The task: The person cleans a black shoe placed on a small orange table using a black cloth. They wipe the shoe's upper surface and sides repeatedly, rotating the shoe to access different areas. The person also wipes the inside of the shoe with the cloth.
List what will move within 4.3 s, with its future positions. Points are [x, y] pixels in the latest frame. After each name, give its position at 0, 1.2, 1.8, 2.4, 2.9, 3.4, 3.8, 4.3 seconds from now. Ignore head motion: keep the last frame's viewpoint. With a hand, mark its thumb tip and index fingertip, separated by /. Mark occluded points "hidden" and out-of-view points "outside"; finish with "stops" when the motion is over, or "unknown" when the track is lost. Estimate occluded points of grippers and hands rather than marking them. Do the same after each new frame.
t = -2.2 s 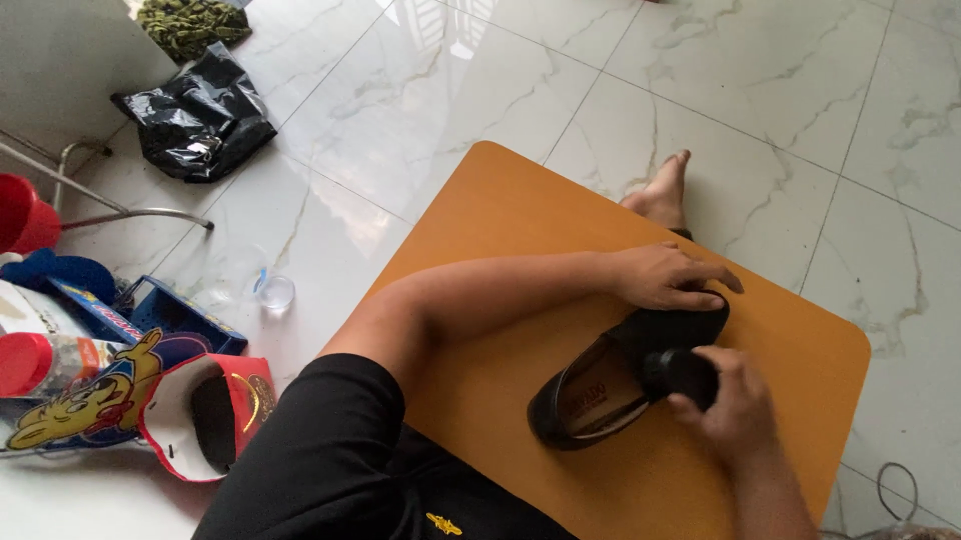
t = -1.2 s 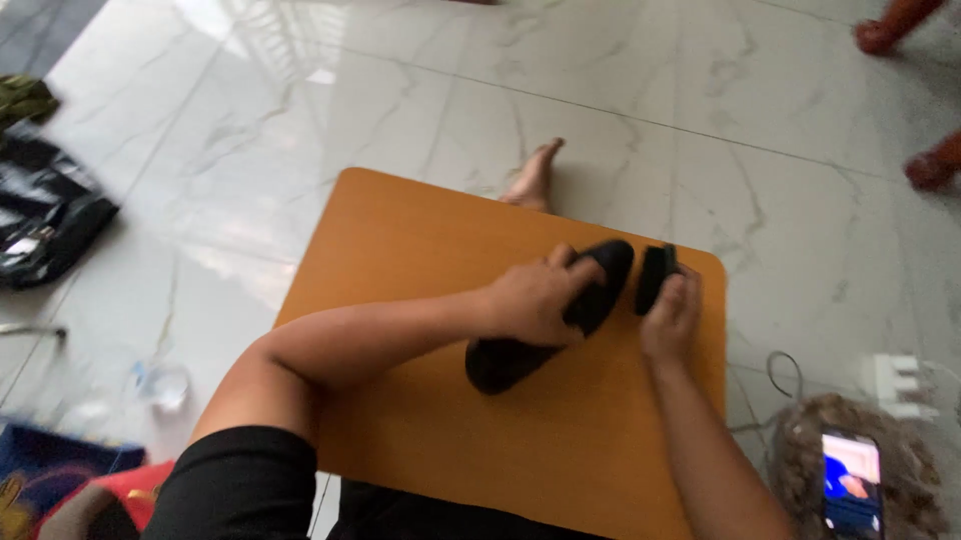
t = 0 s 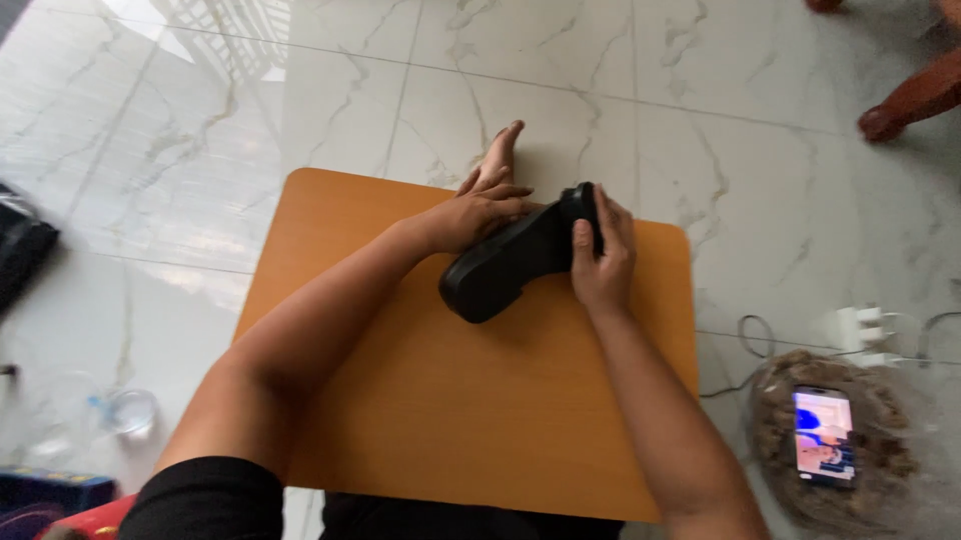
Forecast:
black leather shoe: [510, 261] [509, 272] [497, 284] [510, 282] [514, 235] [518, 278] [529, 309] [526, 248]
black oval shoe brush: [583, 214] [589, 211] [558, 227] [592, 215] [541, 245] [551, 245] [599, 222] [594, 218]
left hand: [505, 216]/[523, 210] [523, 253]/[536, 224] [522, 270]/[544, 213] [518, 267]/[550, 206] [513, 202]/[515, 144] [520, 216]/[536, 172] [529, 301]/[567, 240] [511, 237]/[516, 181]
right hand: [577, 224]/[593, 187] [578, 213]/[593, 179] [548, 230]/[558, 198] [589, 208]/[596, 191] [534, 254]/[542, 213] [530, 252]/[533, 221] [589, 216]/[594, 201] [592, 222]/[602, 190]

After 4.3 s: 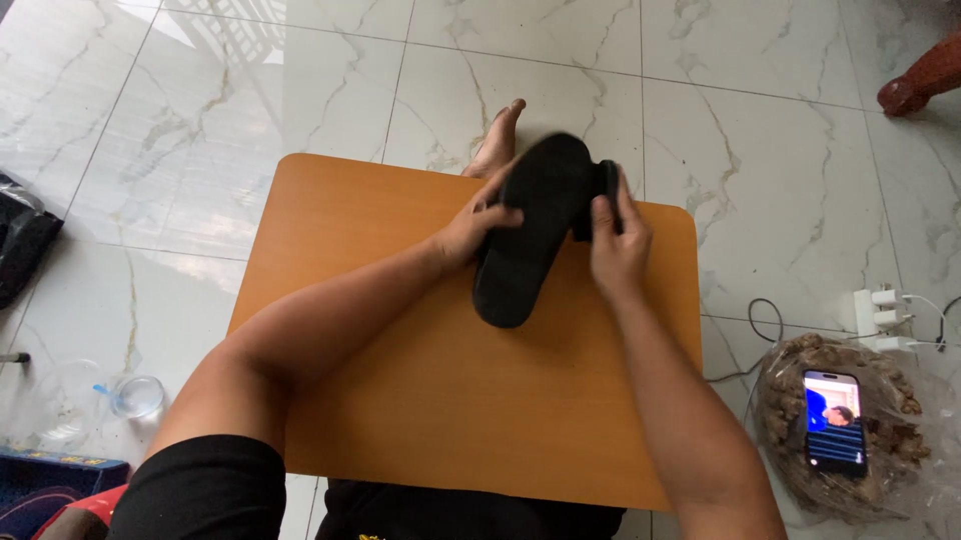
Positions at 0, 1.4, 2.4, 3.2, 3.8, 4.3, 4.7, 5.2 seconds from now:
black leather shoe: [530, 229] [546, 253] [505, 293] [477, 302] [489, 276] [514, 262] stops
black oval shoe brush: [601, 198] [627, 234] [550, 248] [545, 234] [585, 206] [509, 285] [540, 240] [537, 252]
left hand: [514, 218]/[520, 160] [534, 208]/[528, 193] [509, 202]/[520, 194] [519, 239]/[530, 230] [472, 244]/[502, 224] [493, 221]/[495, 225] [480, 221]/[477, 181] [498, 218]/[488, 129]
right hand: [598, 202]/[610, 169] [640, 200]/[629, 172] [543, 263]/[578, 198] [534, 244]/[533, 210] [570, 219]/[577, 184] [506, 297]/[494, 272] [551, 246]/[550, 218] [536, 267]/[528, 239]

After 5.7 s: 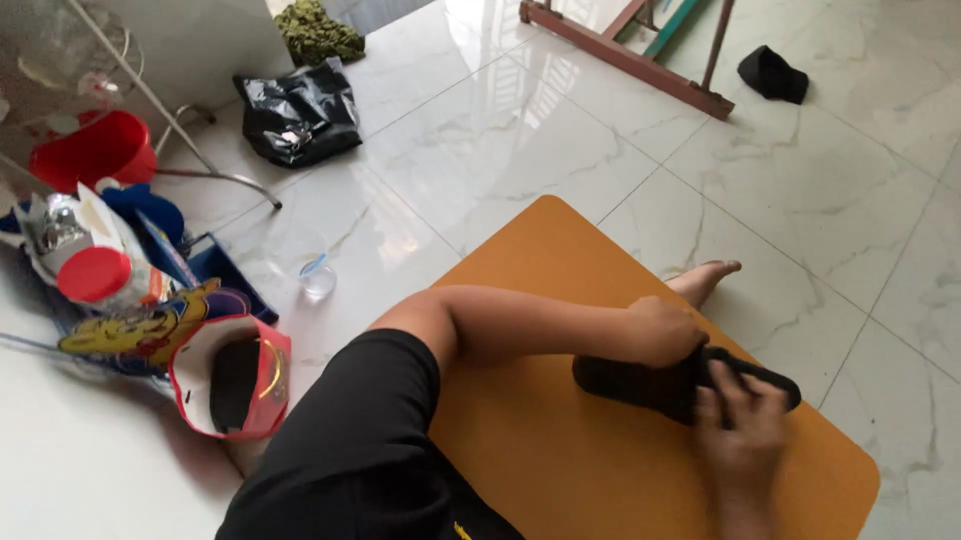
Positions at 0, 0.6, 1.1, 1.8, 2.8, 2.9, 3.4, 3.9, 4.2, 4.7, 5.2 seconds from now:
black oval shoe brush: [721, 382] [750, 404] [793, 403] [792, 407] [797, 403] [798, 404] [796, 400] [788, 397] [789, 403] [782, 401] [795, 409]
left hand: [681, 326]/[701, 316] [685, 348]/[690, 339] [707, 349]/[707, 343] [715, 374]/[724, 371] [702, 396]/[732, 404] [701, 395]/[731, 401] [707, 388]/[729, 385] [698, 386]/[722, 386] [686, 384]/[721, 390] [672, 378]/[714, 378] [675, 351]/[669, 352]
right hand: [712, 391]/[727, 366] [737, 414]/[756, 391] [806, 417]/[824, 398] [811, 415]/[821, 399] [820, 413]/[827, 396] [820, 414]/[828, 396] [818, 407]/[826, 391] [807, 402]/[815, 385] [799, 402]/[812, 391] [804, 402]/[806, 391] [797, 418]/[814, 396]

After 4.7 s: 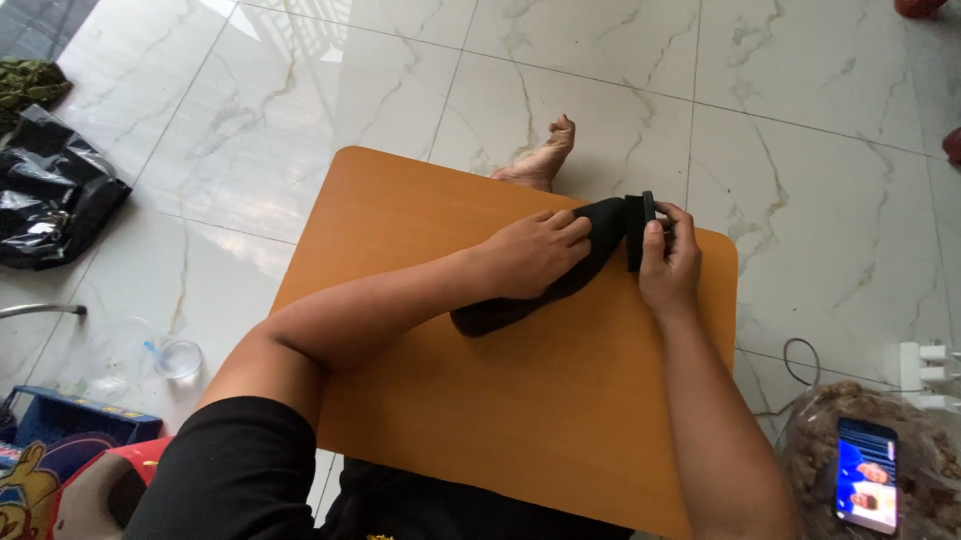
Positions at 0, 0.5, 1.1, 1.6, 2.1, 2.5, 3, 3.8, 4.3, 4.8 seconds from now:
black leather shoe: [547, 276] [564, 270] [559, 274] [558, 271] [564, 268] [565, 268] [549, 281] [564, 269] [559, 269] [560, 276]
black oval shoe brush: [640, 229] [650, 232] [626, 245] [622, 249] [606, 265] [610, 261] [609, 265] [611, 262] [654, 224] [668, 227]
left hand: [542, 265]/[576, 243] [540, 233]/[538, 235] [535, 242]/[534, 232] [533, 246]/[529, 240] [539, 239]/[535, 237] [540, 243]/[536, 236] [518, 228]/[535, 138] [542, 242]/[537, 236] [531, 237]/[533, 204] [533, 232]/[539, 170]
right hand: [655, 221]/[656, 207] [654, 240]/[660, 211] [617, 258]/[625, 229] [614, 266]/[617, 237] [605, 281]/[606, 251] [605, 278]/[604, 251] [603, 283]/[601, 255] [606, 276]/[607, 248] [640, 241]/[652, 214] [654, 241]/[665, 214]

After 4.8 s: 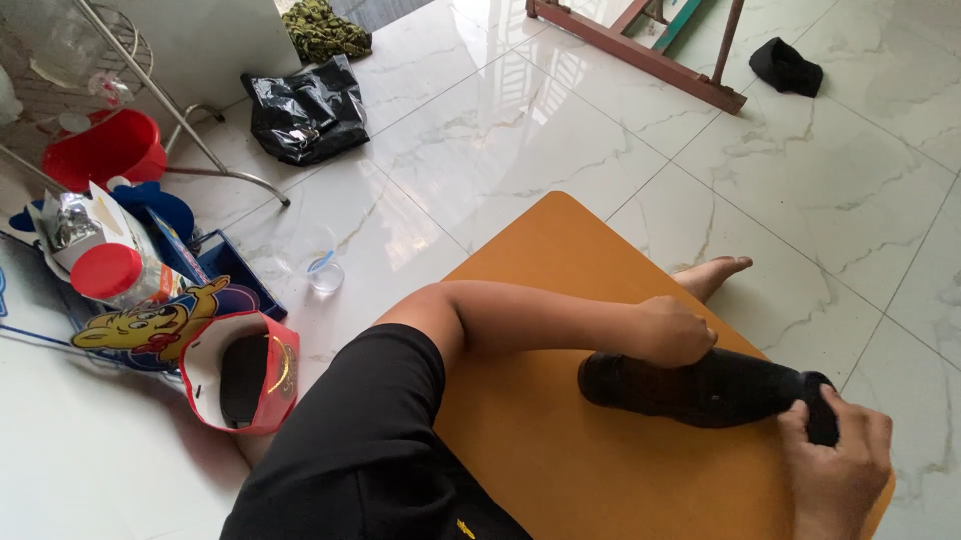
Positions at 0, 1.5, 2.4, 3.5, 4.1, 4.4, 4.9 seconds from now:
black oval shoe brush: [817, 407] [800, 398] [734, 394] [728, 394] [735, 404] [762, 405] [769, 405]
left hand: [688, 337]/[721, 291] [684, 350]/[681, 344] [683, 355]/[684, 350] [694, 352]/[687, 349] [678, 355]/[683, 349] [692, 340]/[718, 296] [687, 357]/[684, 353]
right hand: [795, 411]/[821, 393] [780, 404]/[800, 384] [728, 400]/[749, 379] [719, 399]/[752, 371] [713, 412]/[734, 382] [728, 409]/[767, 381] [735, 406]/[774, 381]

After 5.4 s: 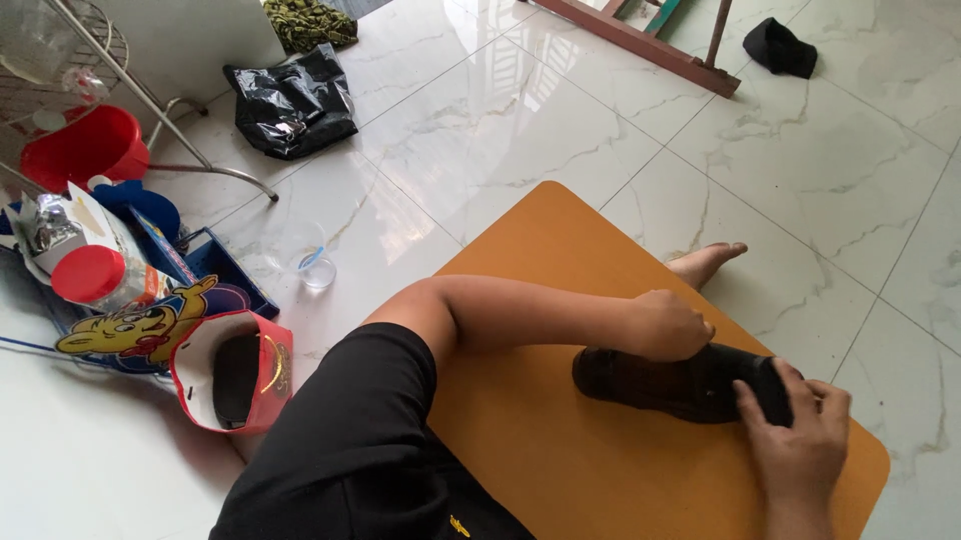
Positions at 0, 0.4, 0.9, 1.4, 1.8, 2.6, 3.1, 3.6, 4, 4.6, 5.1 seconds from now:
black leather shoe: [685, 381] [685, 383] [683, 382] [676, 385] [660, 384] [681, 375] [687, 378] [690, 378] [679, 384] [694, 390] [654, 380]
black oval shoe brush: [772, 390] [776, 390] [780, 389] [770, 395] [740, 393] [741, 404] [811, 405] [768, 395] [746, 399] [780, 409] [740, 384]
left hand: [683, 344]/[683, 338] [681, 345]/[679, 337] [676, 346]/[673, 339] [665, 330]/[676, 299] [662, 341]/[656, 341] [684, 328]/[685, 331] [688, 335]/[689, 337] [687, 332]/[681, 333] [682, 335]/[672, 336] [725, 342]/[744, 331] [746, 329]/[741, 320]
right hand: [741, 391]/[775, 364] [748, 392]/[783, 366] [758, 390]/[784, 368] [755, 394]/[766, 372] [723, 395]/[744, 370] [728, 406]/[751, 381] [774, 395]/[802, 375] [749, 388]/[777, 367] [721, 394]/[746, 370] [757, 405]/[785, 382] [725, 387]/[748, 363]

